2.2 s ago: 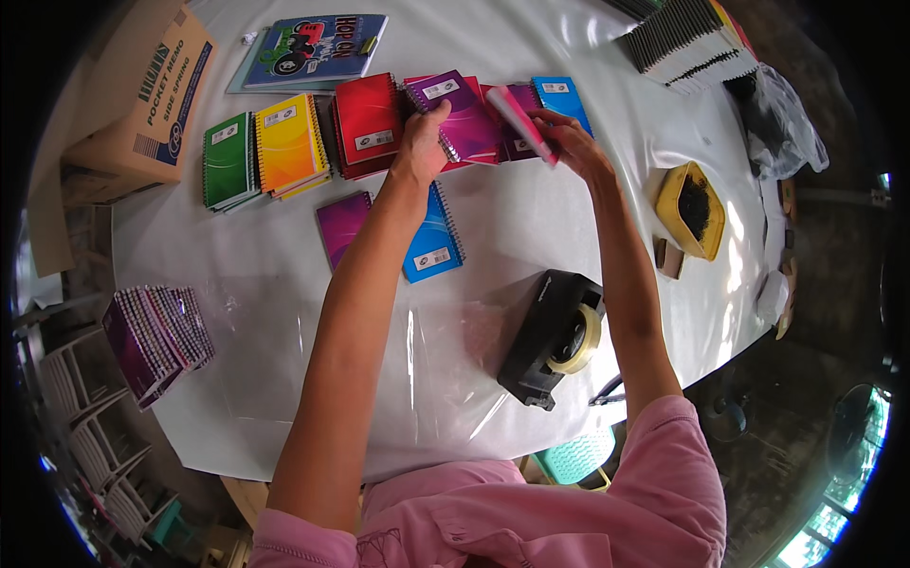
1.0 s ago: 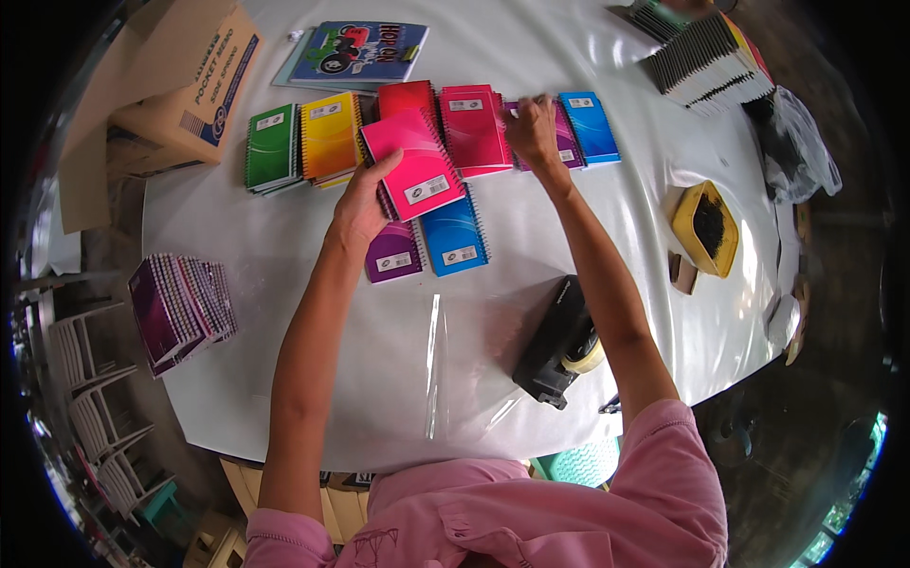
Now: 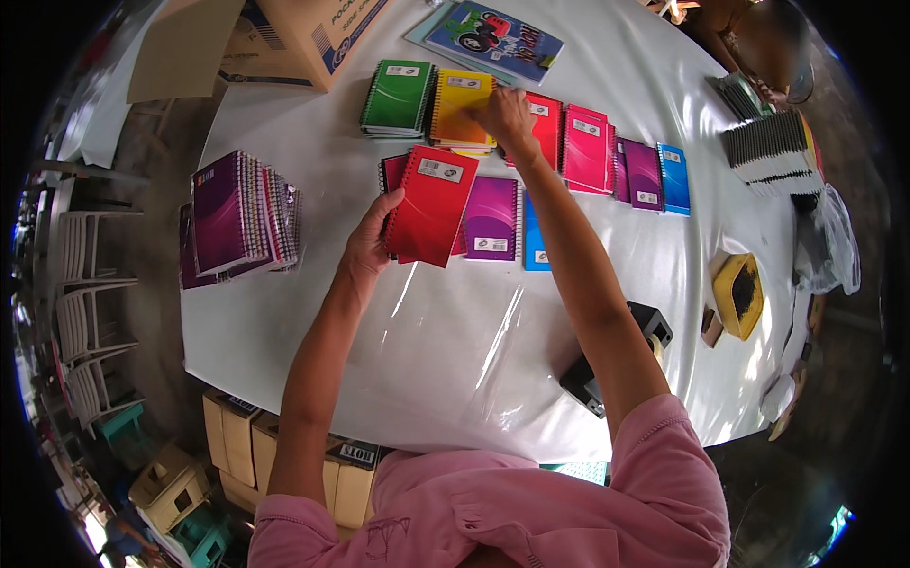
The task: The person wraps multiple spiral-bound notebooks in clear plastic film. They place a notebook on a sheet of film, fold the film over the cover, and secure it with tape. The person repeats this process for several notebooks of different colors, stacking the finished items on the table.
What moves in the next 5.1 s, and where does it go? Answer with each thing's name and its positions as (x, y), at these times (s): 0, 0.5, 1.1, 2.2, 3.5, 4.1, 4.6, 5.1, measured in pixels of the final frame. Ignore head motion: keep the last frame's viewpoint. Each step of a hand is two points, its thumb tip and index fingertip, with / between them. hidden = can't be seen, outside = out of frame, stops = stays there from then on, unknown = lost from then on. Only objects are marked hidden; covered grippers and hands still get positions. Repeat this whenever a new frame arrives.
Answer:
stack of small spiral notebooks: (424, 206) (394, 204) (387, 198) (388, 195) (390, 190) (435, 180) (448, 181) (464, 181)
red spiral notebook: (431, 206) (386, 225) (377, 191) (380, 198) hidden hidden hidden hidden
yellow spiral notebook: (464, 108) (410, 183) (450, 197) (415, 183) (402, 228) hidden hidden hidden
green spiral notebook: (398, 95) (398, 95) (398, 95) (396, 96) (386, 182) hidden hidden hidden
yellow spiral notebook: hidden hidden (457, 109) (457, 109) (457, 109) (439, 171) (456, 174) (504, 193)
red spiral notebook: (540, 131) (540, 131) (540, 131) (540, 131) (540, 131) (540, 131) (530, 125) (465, 177)
left hand: (392, 185)/(418, 182) (340, 187)/(380, 172) (374, 198)/(380, 179) (371, 188)/(381, 173) (360, 188)/(382, 175) (407, 184)/(426, 169) (420, 178)/(439, 169) (428, 176)/(448, 166)
right hand: (471, 99)/(481, 92) (394, 155)/(383, 145) (410, 134)/(405, 99) (403, 128)/(399, 109) (420, 190)/(412, 180) (473, 160)/(491, 148) (516, 167)/(512, 146) (583, 151)/(615, 158)

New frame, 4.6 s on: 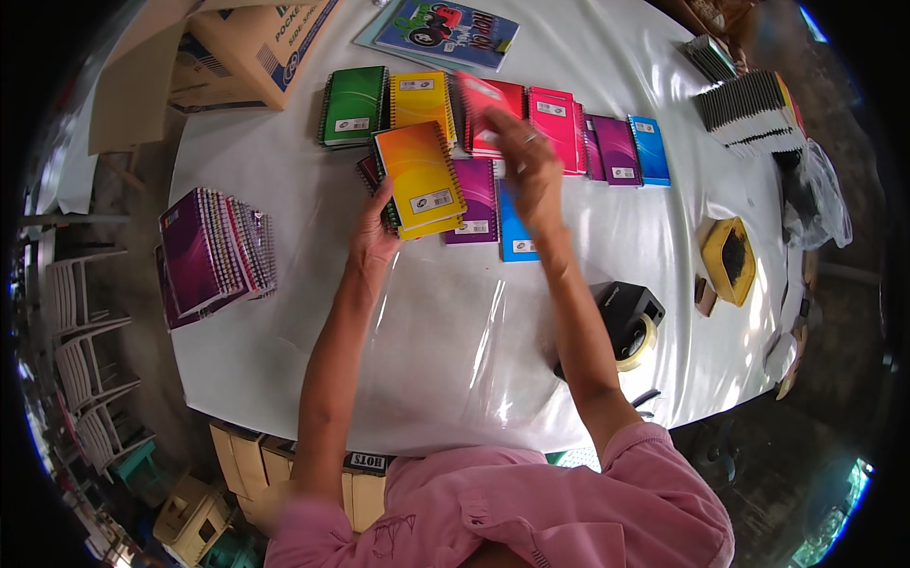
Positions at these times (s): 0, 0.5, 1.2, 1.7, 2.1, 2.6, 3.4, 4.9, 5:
stack of small spiral notebooks: (415, 182) (432, 179) (410, 212) (427, 230) (474, 250) (482, 255) (494, 380) (490, 338) (486, 342)
yellow spiral notebook: (419, 175) (471, 188) hidden hidden hidden hidden hidden hidden hidden
red spiral notebook: (491, 114) (431, 176) (392, 189) hidden hidden hidden hidden hidden hidden
pink spiral notebook: (553, 128) (562, 127) (420, 223) (439, 244) (492, 306) (499, 311) hidden hidden hidden
green spiral notebook: (354, 105) (354, 105) (359, 102) (439, 155) (469, 244) (474, 248) hidden hidden hidden
blue spiral notebook: (650, 149) (650, 149) (650, 149) (650, 149) (650, 149) (670, 149) (492, 391) (489, 324) (486, 327)
left hand: (386, 183)/(405, 170) (393, 180)/(414, 166) (373, 217)/(393, 200) (378, 225)/(402, 209) (420, 246)/(452, 232) (439, 250)/(464, 232) (469, 420)/(474, 327) (466, 345)/(451, 305) (467, 347)/(452, 303)
right hand: (482, 159)/(475, 137) (553, 132)/(587, 135) (367, 107)/(384, 90) (404, 134)/(388, 131) (617, 117)/(636, 110) (682, 138)/(680, 132) (488, 418)/(512, 353) (494, 348)/(511, 325) (491, 350)/(506, 328)

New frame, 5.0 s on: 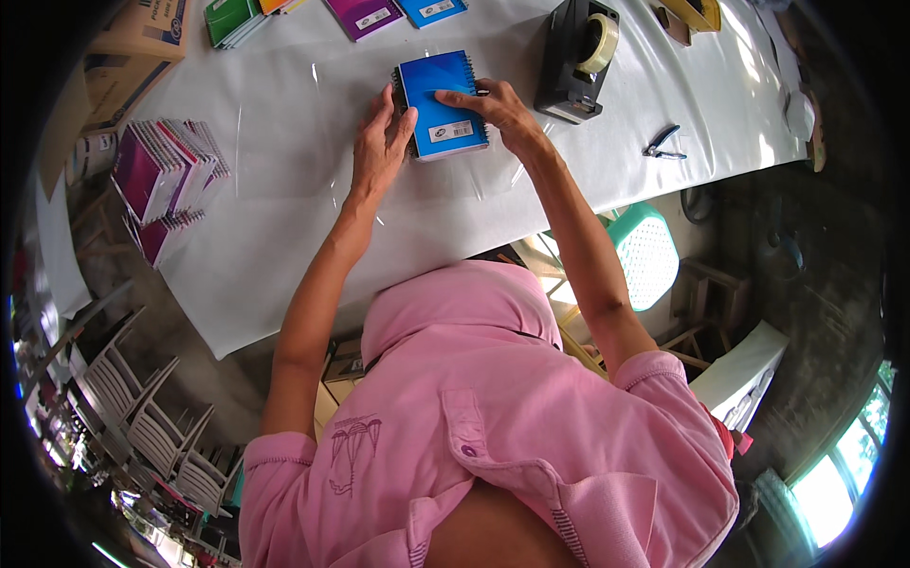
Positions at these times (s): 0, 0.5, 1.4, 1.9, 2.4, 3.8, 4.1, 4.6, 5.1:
clear plastic film sheet: (444, 122) (444, 122) (463, 126) (443, 107) (446, 110) (427, 120) (427, 120) (436, 121) (435, 118)
left hand: (416, 111)/(390, 89) (420, 109)/(392, 83) (425, 114)/(384, 86) (469, 102)/(448, 90) (446, 108)/(443, 91) (423, 113)/(384, 90) stops
right hand: (441, 100)/(463, 95) (442, 100)/(455, 100) (529, 142)/(531, 147) (454, 144)/(482, 128) (549, 142)/(547, 129) (505, 158)/(510, 123) (499, 165)/(499, 143) (458, 179)/(452, 148) (444, 166)/(455, 134)

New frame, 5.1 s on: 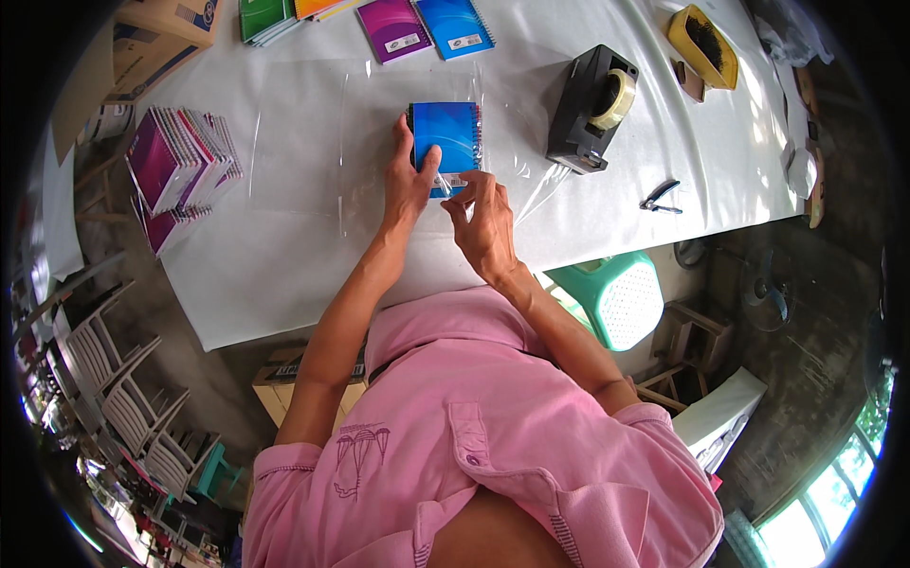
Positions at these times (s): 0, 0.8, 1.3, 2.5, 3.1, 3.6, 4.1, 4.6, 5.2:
left hand: (439, 145)/(405, 117) (441, 158)/(402, 120) (436, 156)/(403, 119) (432, 230)/(438, 194) (420, 136)/(451, 104) (430, 143)/(463, 132) (440, 144)/(475, 135) (440, 147)/(470, 136) (439, 139)/(510, 92)
right hand: (450, 201)/(465, 174) (560, 205)/(565, 191) (476, 236)/(475, 183) (430, 164)/(439, 161) (426, 163)/(436, 159) (461, 189)/(442, 169) (485, 189)/(445, 168) (500, 181)/(458, 166) (557, 168)/(542, 151)

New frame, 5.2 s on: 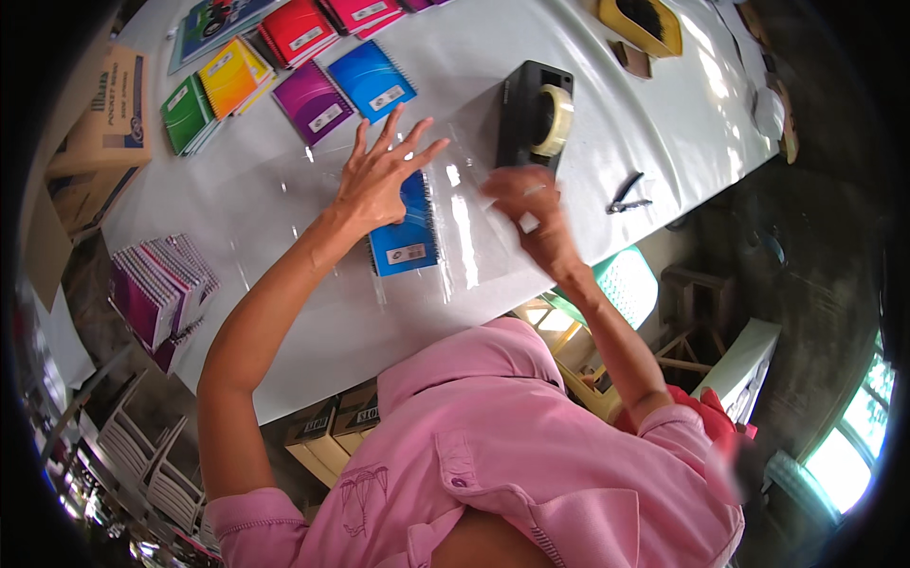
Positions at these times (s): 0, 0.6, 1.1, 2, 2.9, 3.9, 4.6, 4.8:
stack of small spiral notebooks: (400, 223) (402, 217) (406, 214) (410, 225) (400, 247) (402, 231) stops
clear plastic film sheet: (402, 224) (406, 221) (408, 221) (410, 222) (402, 257) (402, 228) stops
left hand: (391, 206)/(448, 143) (390, 209)/(442, 131) (396, 201)/(439, 120) (390, 231)/(367, 212) (342, 280)/(325, 236) (392, 257)/(385, 230) (389, 292)/(358, 257) (381, 278)/(358, 247)
right hand: (511, 212)/(491, 202) (551, 209)/(544, 206) (407, 232)/(419, 217) (409, 231)/(434, 188) (470, 274)/(473, 223) (408, 276)/(427, 222) (415, 289)/(419, 238) (421, 287)/(429, 233)

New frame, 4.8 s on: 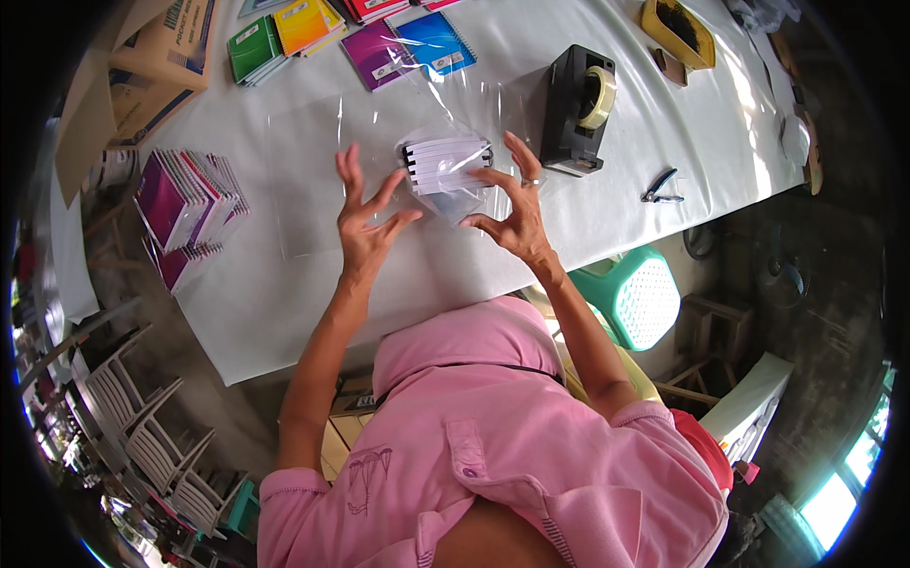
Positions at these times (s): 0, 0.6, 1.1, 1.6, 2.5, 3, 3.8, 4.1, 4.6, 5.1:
left hand: (419, 213)/(403, 173) (436, 185)/(442, 163) (439, 160)/(438, 125) (411, 197)/(450, 155) (418, 193)/(452, 153) (451, 183)/(459, 130) (408, 180)/(361, 112) (425, 159)/(376, 102) (336, 175)/(301, 130) (358, 186)/(335, 141)
right hand: (458, 228)/(474, 173) (458, 183)/(464, 171) (460, 155)/(463, 138) (556, 142)/(553, 132) (452, 181)/(451, 207) (443, 195)/(456, 222) (463, 204)/(472, 132) (526, 159)/(496, 108) (452, 38)/(423, 14) outside

